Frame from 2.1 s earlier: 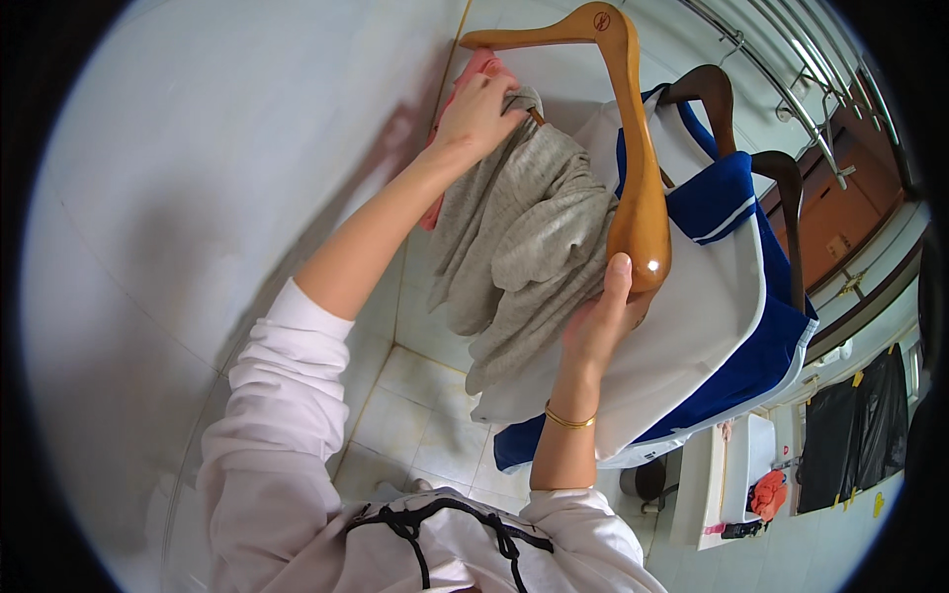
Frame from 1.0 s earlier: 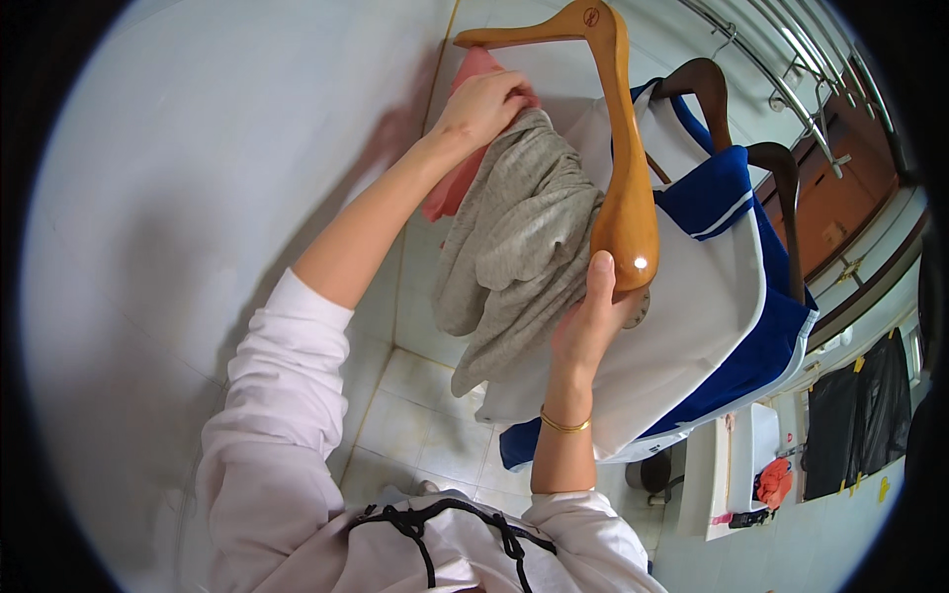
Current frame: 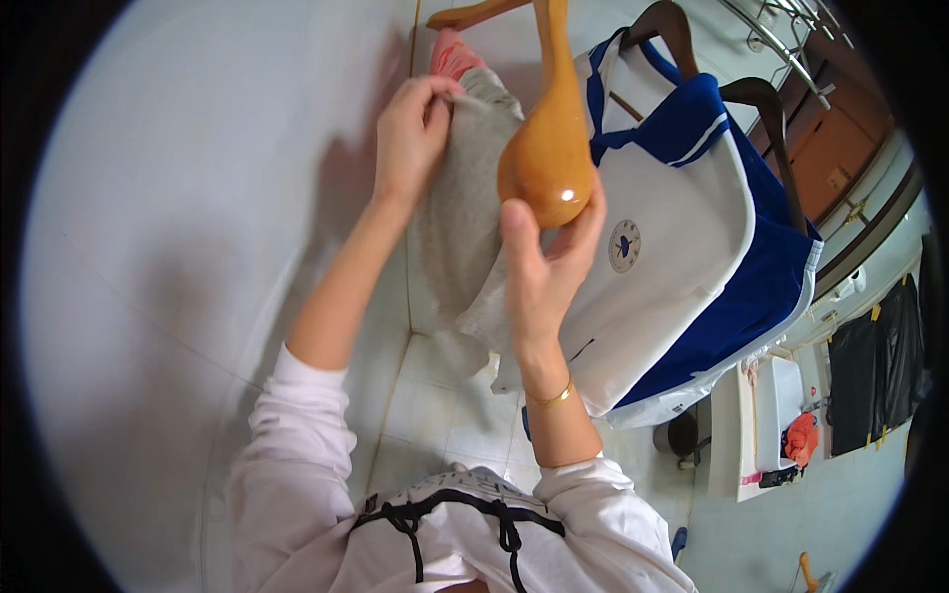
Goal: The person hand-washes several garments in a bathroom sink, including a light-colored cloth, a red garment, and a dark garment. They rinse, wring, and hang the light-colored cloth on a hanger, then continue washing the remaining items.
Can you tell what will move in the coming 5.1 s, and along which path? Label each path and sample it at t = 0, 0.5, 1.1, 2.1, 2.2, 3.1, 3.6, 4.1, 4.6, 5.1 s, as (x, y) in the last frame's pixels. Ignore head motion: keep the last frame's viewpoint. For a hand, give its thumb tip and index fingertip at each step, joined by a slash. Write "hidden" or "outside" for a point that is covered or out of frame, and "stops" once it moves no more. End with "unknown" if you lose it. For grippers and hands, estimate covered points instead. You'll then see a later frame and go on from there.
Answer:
light wooden hanger: (552, 52) (563, 67) (563, 67) (563, 67) (563, 67) hidden hidden hidden hidden hidden
gray garment: (467, 200) (501, 210) (521, 198) (544, 224) (544, 224) hidden hidden hidden hidden hidden
left hand: (437, 100)/(454, 90) (439, 215)/(437, 173) (463, 291)/(469, 274) (495, 435)/(502, 430) (502, 441)/(509, 436) (688, 543)/(687, 546) (750, 465)/(751, 464) (778, 428)/(779, 430) (786, 421)/(782, 418) (782, 421)/(790, 411)
right hand: (499, 205)/(587, 159) (499, 268)/(549, 236) (518, 294)/(556, 271) (494, 422)/(495, 409) (506, 430)/(507, 417) (700, 538)/(700, 534) (762, 464)/(763, 461) (794, 452)/(785, 461) (786, 434)/(785, 436) (793, 425)/(798, 424)

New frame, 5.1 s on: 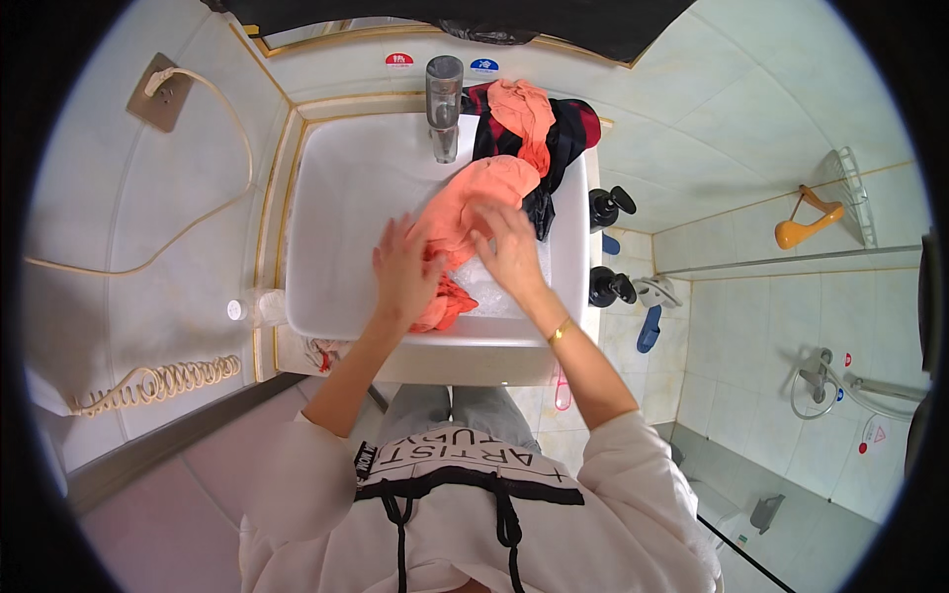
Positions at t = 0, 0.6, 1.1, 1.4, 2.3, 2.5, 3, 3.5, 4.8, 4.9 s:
orange-red garment: (467, 222) (431, 242) (428, 261) (419, 239) (389, 235) (397, 235) (388, 234) (402, 253) (380, 220) (380, 220)
dark garment with red trim: (560, 136) (560, 136) (560, 136) (560, 136) (560, 136) (560, 136) (560, 136) (560, 136) (488, 176) (498, 184)
left hand: (447, 269)/(425, 222) (384, 266)/(369, 234) (377, 236)/(351, 219) (425, 307)/(412, 236) (347, 210)/(365, 205) (362, 235)/(361, 217) (346, 198)/(372, 202) (416, 294)/(392, 240) (493, 216)/(482, 197) (490, 240)/(485, 221)
right hand: (470, 243)/(469, 212) (445, 255)/(444, 226) (464, 234)/(471, 229) (431, 270)/(447, 229) (416, 210)/(421, 203) (456, 209)/(476, 192) (425, 200)/(409, 209) (398, 257)/(408, 239) (443, 295)/(456, 279) (456, 302)/(468, 286)

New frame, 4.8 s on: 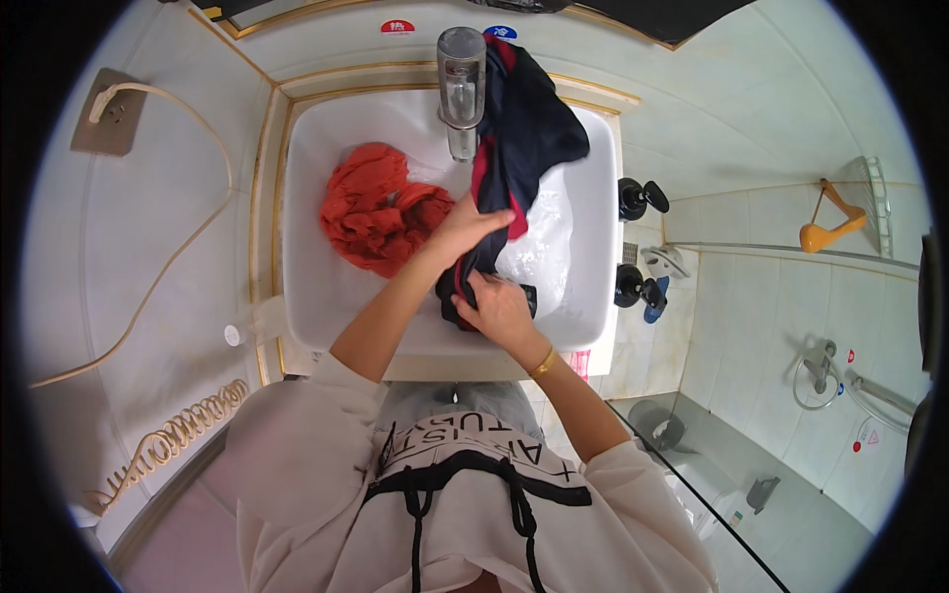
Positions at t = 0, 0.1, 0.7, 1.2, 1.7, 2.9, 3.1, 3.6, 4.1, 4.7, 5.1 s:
dark garment with red trim: (512, 170) (524, 181) (528, 262) (512, 240) (433, 249) (391, 218) (373, 206) (363, 197) (365, 207) stops
small white cloth: hidden hidden (494, 177) (494, 177) (494, 177) (507, 181) (501, 179) (508, 219) (456, 257) (469, 265) (450, 268)
left hand: (514, 211)/(499, 185) (510, 236)/(502, 212) (468, 323)/(466, 259) (495, 306)/(478, 237) (387, 237)/(375, 201) (430, 228)/(412, 172) (441, 261)/(442, 202) (438, 231)/(431, 191) (446, 226)/(470, 228) (443, 251)/(444, 247) (456, 243)/(471, 247)
right hand: (459, 298)/(472, 279) (474, 307)/(486, 288) (492, 231)/(523, 186) (482, 193)/(508, 161) (508, 265)/(518, 251) (504, 214)/(522, 179) (481, 237)/(484, 196) (518, 233)/(531, 203) (456, 266)/(458, 261) (482, 240)/(505, 213) (459, 256)/(469, 262)

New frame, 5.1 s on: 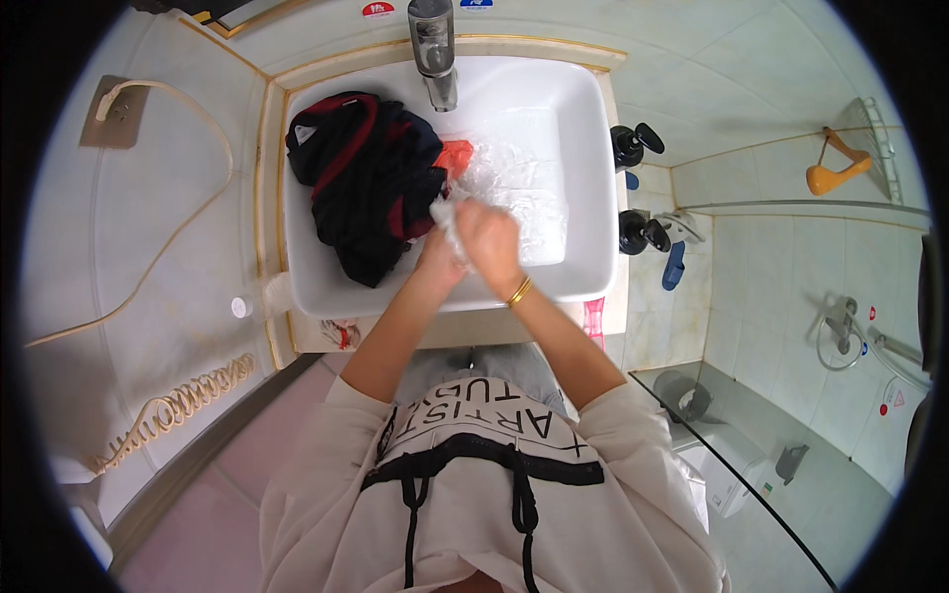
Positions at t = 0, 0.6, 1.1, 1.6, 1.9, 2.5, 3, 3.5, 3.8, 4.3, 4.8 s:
small white cloth: (449, 225) (509, 211) (508, 201) (488, 233) (506, 219) (516, 221) (541, 230) (572, 235) (572, 245) (585, 217) (581, 214)
left hand: (455, 203)/(469, 206) (419, 199)/(425, 204) (473, 215)/(472, 209) (475, 211)/(476, 210) (488, 223)/(477, 205) (477, 186)/(491, 186) (526, 194)/(546, 206) (552, 193)/(574, 207) (559, 212)/(577, 224) (576, 179)/(596, 192) (571, 180)/(591, 190)
right hand: (456, 212)/(468, 218) (595, 181)/(578, 187) (503, 225)/(511, 215) (506, 223)/(507, 210) (539, 201)/(539, 196) (549, 203)/(548, 204) (610, 201)/(609, 199) (657, 143)/(649, 166) (659, 187)/(655, 210) (639, 128)/(638, 143) (638, 132)/(637, 144)

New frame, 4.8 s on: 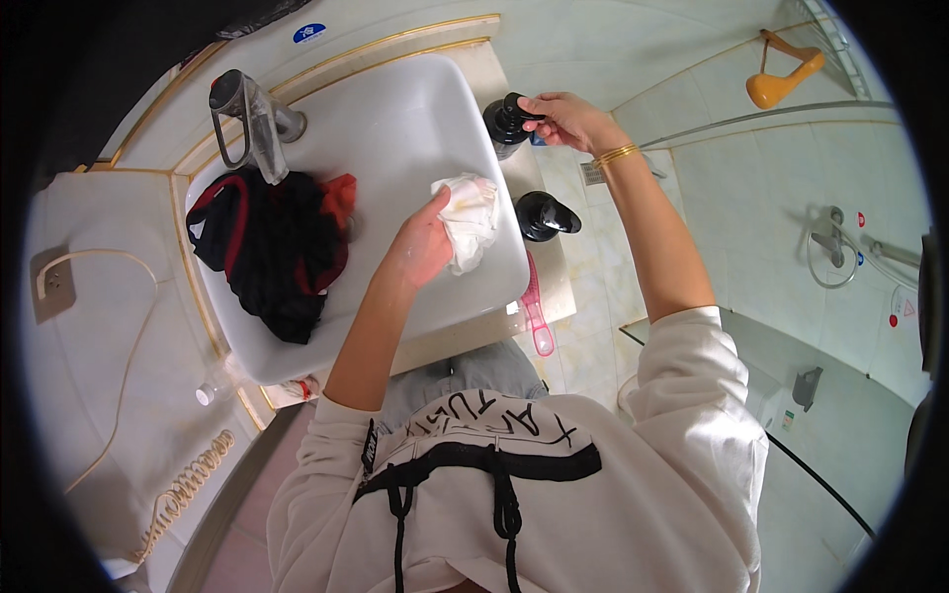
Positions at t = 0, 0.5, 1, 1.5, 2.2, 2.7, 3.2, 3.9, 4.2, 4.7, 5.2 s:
small white cloth: (469, 219) (437, 236) (372, 247) (376, 271) (388, 272) (390, 259) (383, 264) (396, 280) (395, 270) (389, 248) (397, 276)
left hand: (446, 187)/(478, 186) (397, 206)/(435, 198) (352, 246)/(394, 224) (317, 262)/(358, 243) (337, 258)/(354, 237) (355, 248)/(372, 236) (329, 244)/(350, 245) (369, 246)/(393, 239) (353, 259)/(373, 252) (383, 244)/(386, 223) (375, 248)/(397, 237)
right hand: (522, 101)/(526, 114) (544, 94)/(556, 135) (368, 256)/(399, 197) (401, 216)/(397, 210) (343, 264)/(359, 266) (333, 279)/(352, 284) (363, 227)/(371, 235) (371, 215)/(381, 224) (412, 200)/(406, 219) (376, 224)/(384, 229) (374, 216)/(393, 230)

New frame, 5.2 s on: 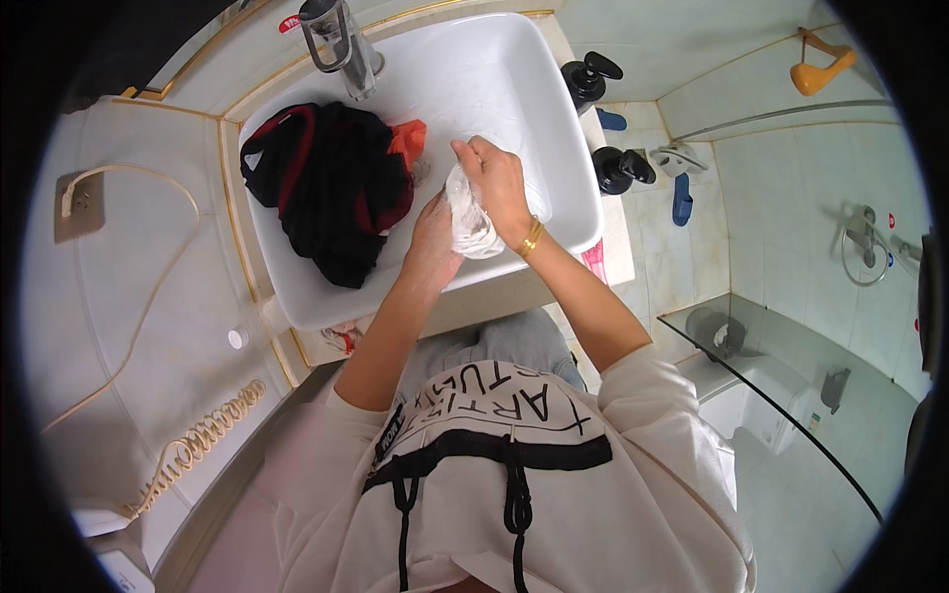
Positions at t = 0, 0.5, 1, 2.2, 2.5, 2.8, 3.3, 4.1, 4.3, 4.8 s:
small white cloth: (470, 216) (471, 191) (440, 198) (478, 194) (477, 229) (470, 213) (477, 198) (451, 196) (481, 171) (464, 214)
left hand: (450, 185)/(471, 178) (448, 195)/(435, 183) (418, 164)/(445, 161) (436, 176)/(455, 177) (450, 174)/(464, 163) (437, 179)/(458, 172) (435, 175)/(462, 162) (419, 169)/(450, 161) (425, 170)/(456, 158) (424, 174)/(446, 166)
right hand: (452, 152)/(469, 170) (494, 150)/(483, 154) (414, 222)/(410, 214) (490, 150)/(484, 152) (436, 183)/(451, 190) (430, 195)/(448, 204) (449, 164)/(465, 177) (414, 212)/(421, 217) (436, 191)/(439, 198) (443, 163)/(447, 170)

